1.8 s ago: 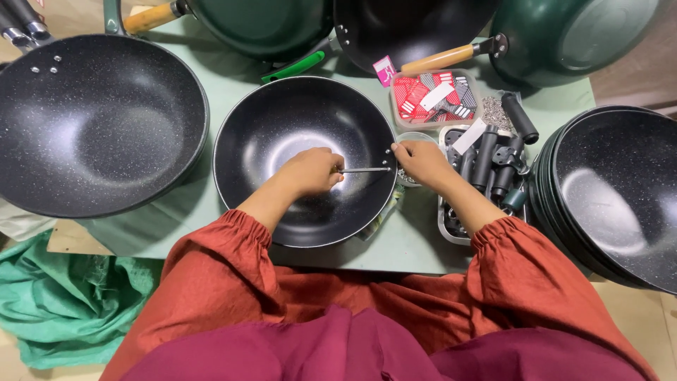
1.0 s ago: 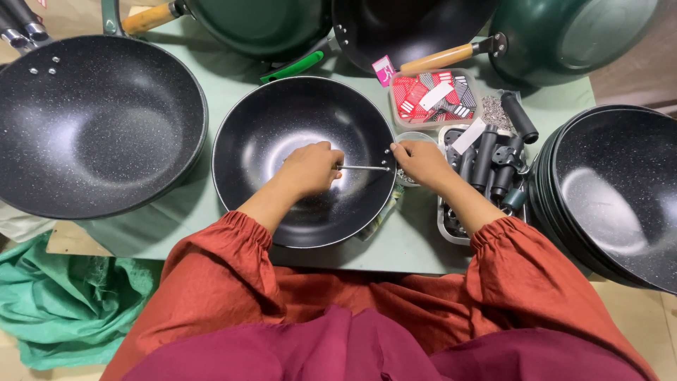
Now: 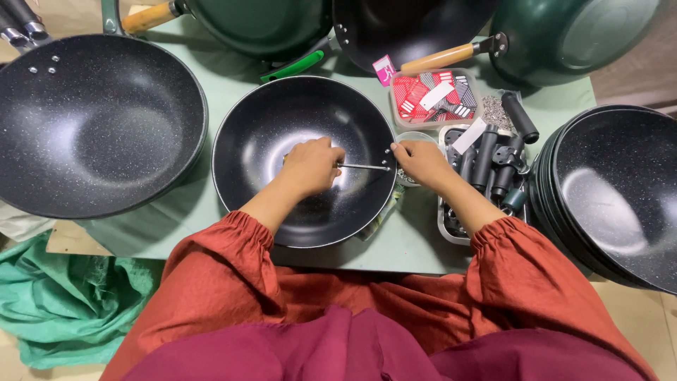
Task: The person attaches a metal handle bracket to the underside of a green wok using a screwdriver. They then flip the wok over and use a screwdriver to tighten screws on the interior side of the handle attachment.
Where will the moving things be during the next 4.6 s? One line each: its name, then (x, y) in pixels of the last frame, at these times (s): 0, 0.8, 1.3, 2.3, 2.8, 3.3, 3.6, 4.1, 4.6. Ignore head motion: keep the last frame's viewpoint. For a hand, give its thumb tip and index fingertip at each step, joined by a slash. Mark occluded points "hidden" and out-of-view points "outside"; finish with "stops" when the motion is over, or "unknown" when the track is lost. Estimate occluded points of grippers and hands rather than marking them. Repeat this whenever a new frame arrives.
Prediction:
yellow-handled screwdriver: (337, 164) (338, 164) (339, 165) (339, 163) (358, 155) (426, 214) (425, 230) (433, 237) (451, 225)
left hand: (337, 171)/(338, 162) (336, 174)/(339, 163) (338, 169)/(338, 164) (333, 172)/(338, 159) (358, 166)/(352, 155) (431, 216)/(417, 211) (428, 231)/(411, 229) (438, 240)/(414, 236) (437, 221)/(417, 215)
right hand: (396, 147)/(399, 163) (397, 146)/(400, 162) (397, 147)/(399, 161) (397, 146)/(398, 159) (407, 138)/(408, 149) (439, 161)/(435, 160) (446, 184)/(443, 180) (499, 174)/(493, 171) (488, 164)/(497, 151)

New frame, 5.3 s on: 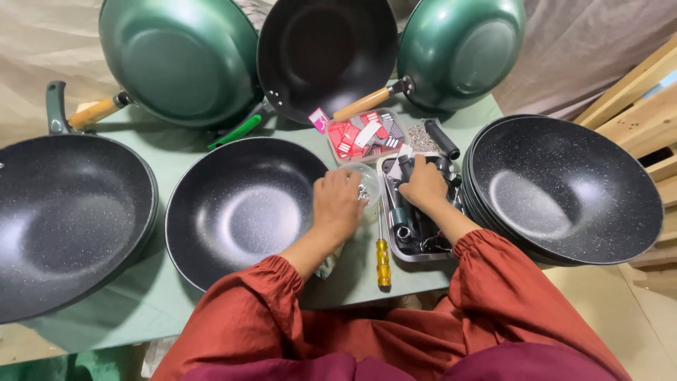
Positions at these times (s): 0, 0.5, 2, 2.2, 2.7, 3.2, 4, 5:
black wok handle: (408, 176) (402, 161) (406, 181) (406, 181) (407, 174) (414, 174) (399, 188) (398, 196)
left hand: (364, 203)/(359, 179) (353, 205)/(351, 187) (361, 207)/(359, 190) (359, 204)/(357, 191) (368, 208)/(363, 194) (358, 210)/(354, 194) stops
right hand: (408, 187)/(418, 165) (390, 165)/(395, 144) (393, 188)/(401, 172) (394, 188)/(402, 171) (398, 186)/(414, 160) (397, 177)/(413, 159) (391, 204)/(382, 181) (397, 207)/(381, 190)

